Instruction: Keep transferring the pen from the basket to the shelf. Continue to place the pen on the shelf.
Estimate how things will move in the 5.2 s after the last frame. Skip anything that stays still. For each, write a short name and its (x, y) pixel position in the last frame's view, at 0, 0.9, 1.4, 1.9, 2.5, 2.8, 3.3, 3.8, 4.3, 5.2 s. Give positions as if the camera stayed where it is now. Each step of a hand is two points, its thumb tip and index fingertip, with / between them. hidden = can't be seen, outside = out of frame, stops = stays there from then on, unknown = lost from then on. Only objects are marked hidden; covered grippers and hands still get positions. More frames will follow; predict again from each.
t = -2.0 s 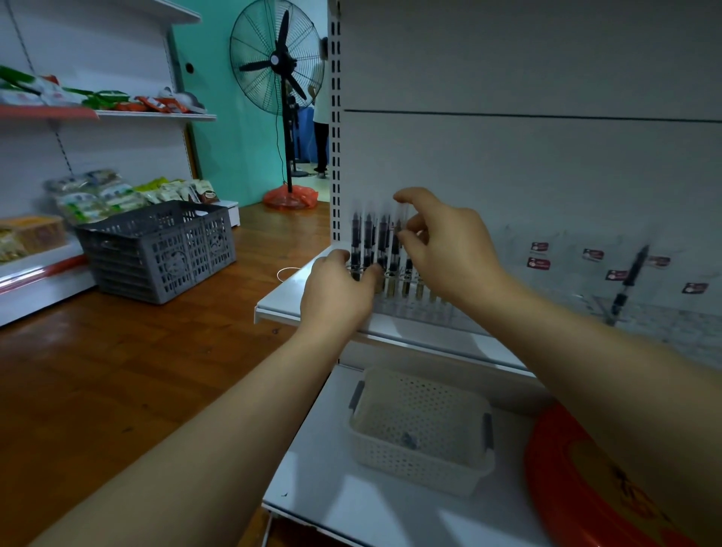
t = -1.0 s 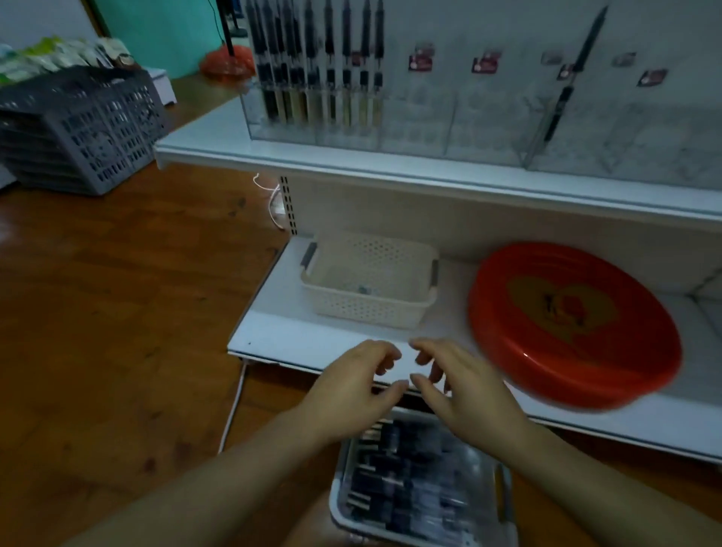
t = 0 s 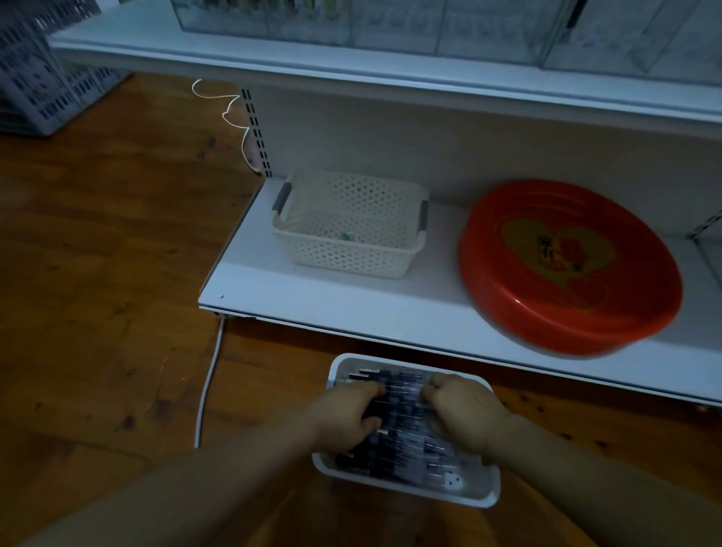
black pen with clear cap: hidden (400, 309) (367, 170) outside outside outside outside hidden hidden hidden
left hand: (381, 413)/(385, 383) (367, 341)/(370, 337) (355, 237)/(355, 224) outside outside outside outside outside (386, 307)/(381, 282) (387, 422)/(391, 382)
right hand: (432, 406)/(426, 393) (419, 301)/(422, 271) (376, 142)/(393, 60) outside outside outside outside outside (391, 324)/(385, 304) (429, 409)/(435, 407)

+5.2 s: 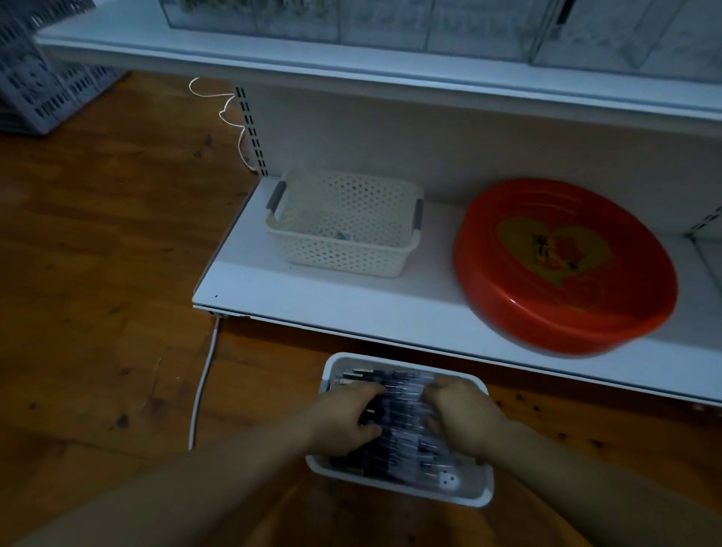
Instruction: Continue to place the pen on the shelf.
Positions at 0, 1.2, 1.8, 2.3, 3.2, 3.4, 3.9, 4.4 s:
black pen with clear cap: hidden (383, 232) outside outside outside outside hidden hidden
left hand: (381, 422)/(385, 382) (360, 279)/(358, 275) outside outside outside outside (285, 92)/(280, 96) (380, 354)/(379, 322)
right hand: (424, 409)/(429, 406) (385, 211)/(404, 172) outside outside outside outside (317, 116)/(311, 58) (401, 356)/(391, 329)

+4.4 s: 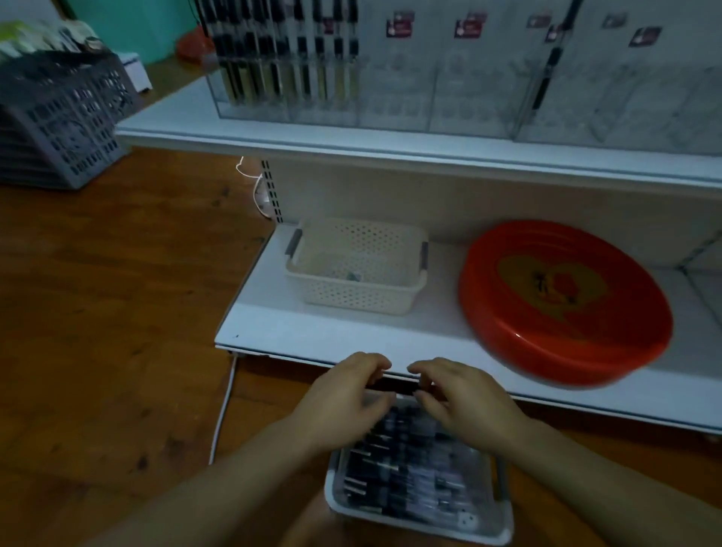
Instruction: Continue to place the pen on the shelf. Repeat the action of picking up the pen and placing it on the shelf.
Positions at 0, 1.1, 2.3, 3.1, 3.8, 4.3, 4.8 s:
black pen with clear cap: hidden hidden (395, 290) outside outside outside hidden
left hand: (396, 389)/(393, 358) (391, 452)/(396, 423) (387, 327)/(379, 325) (233, 32)/outside (224, 40)/(225, 29) (220, 42)/(219, 25) (243, 48)/(198, 19)
right hand: (415, 390)/(404, 364) (430, 429)/(421, 421) (403, 274)/(415, 236) outside outside outside outside

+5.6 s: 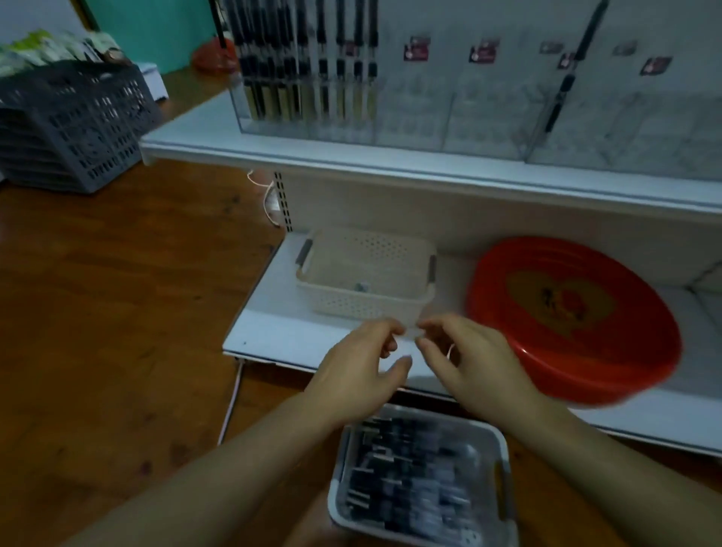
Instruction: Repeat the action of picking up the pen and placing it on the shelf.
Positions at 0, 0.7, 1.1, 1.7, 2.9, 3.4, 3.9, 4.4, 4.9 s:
black pen with clear cap: hidden hidden (418, 411) (425, 334) outside (292, 16) (291, 35) hidden hidden
left hand: (411, 354)/(406, 324) (393, 467)/(398, 442) (389, 442)/(395, 426) (387, 358)/(382, 362) (274, 63)/(224, 34) (267, 60)/(244, 52) (268, 60)/(246, 53) (303, 99)/(278, 91) (404, 363)/(397, 340)
right hand: (419, 341)/(416, 325) (443, 471)/(440, 464) (442, 403)/(438, 401) (448, 316)/(445, 302) outside outside outside (344, 99)/(343, 22) (410, 364)/(405, 339)

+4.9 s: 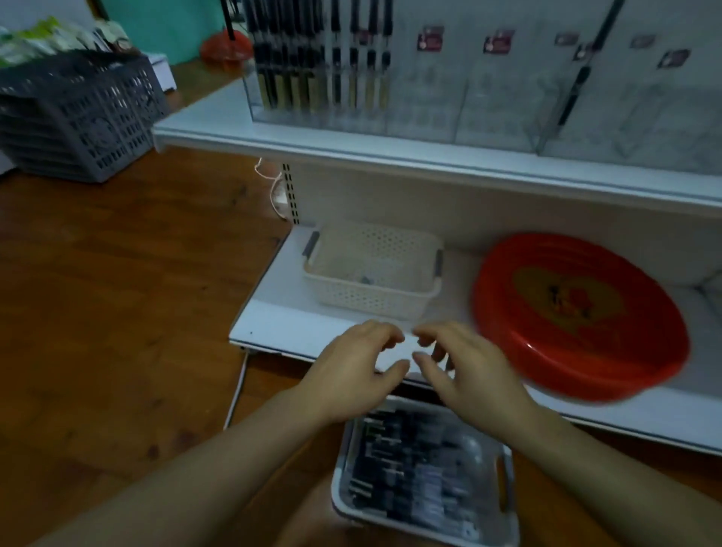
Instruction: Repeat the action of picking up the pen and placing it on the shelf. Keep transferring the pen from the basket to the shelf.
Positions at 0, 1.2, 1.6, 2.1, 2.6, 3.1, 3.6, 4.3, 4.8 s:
black pen with clear cap: hidden (416, 434) (431, 347) (429, 251) outside outside outside hidden hidden
left hand: (410, 355)/(404, 332) (394, 454)/(397, 451) (412, 388)/(416, 379) (421, 299)/(403, 293) (352, 85)/(343, 79) (310, 42)/(254, 42) (311, 50)/(269, 55) (313, 50)/outside (408, 309)/(405, 303)
right hand: (416, 356)/(411, 331) (432, 420)/(423, 410) (452, 323)/(456, 307) (442, 224)/(459, 185) outside outside outside (357, 11)/outside (429, 317)/(418, 301)

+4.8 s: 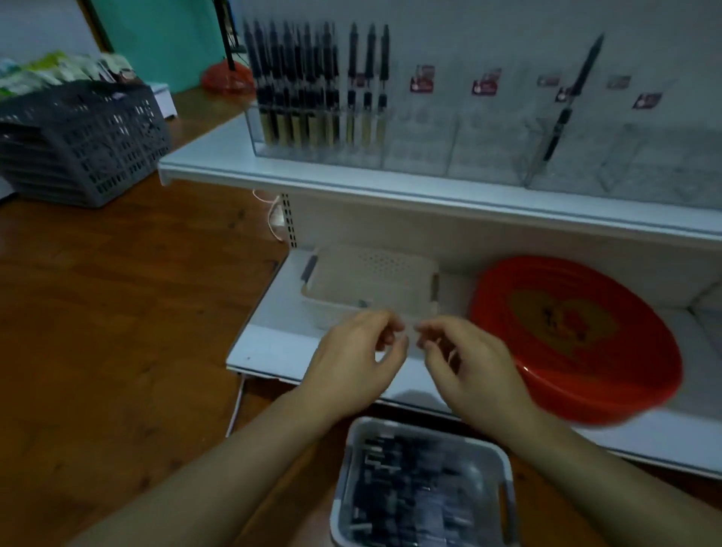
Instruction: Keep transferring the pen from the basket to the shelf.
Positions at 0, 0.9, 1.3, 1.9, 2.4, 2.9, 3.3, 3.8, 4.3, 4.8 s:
black pen with clear cap: hidden hidden (415, 405) (431, 324) (424, 257) (424, 16) (363, 8) (345, 70) (344, 69) hidden
left hand: (406, 335)/(403, 329) (388, 499)/(392, 485) (402, 436)/(388, 433) (404, 364)/(406, 356) (405, 300)/(395, 299) (361, 144)/(348, 125) (330, 131)/(308, 98) (331, 146)/(310, 119) (341, 134)/(320, 101) (394, 222)/(382, 204)
right hand: (426, 343)/(416, 327) (422, 490)/(417, 486) (436, 387)/(435, 371) (459, 293)/(462, 275) (437, 236)/(458, 193) outside outside (354, 33)/outside (369, 71)/outside (428, 215)/(437, 166)

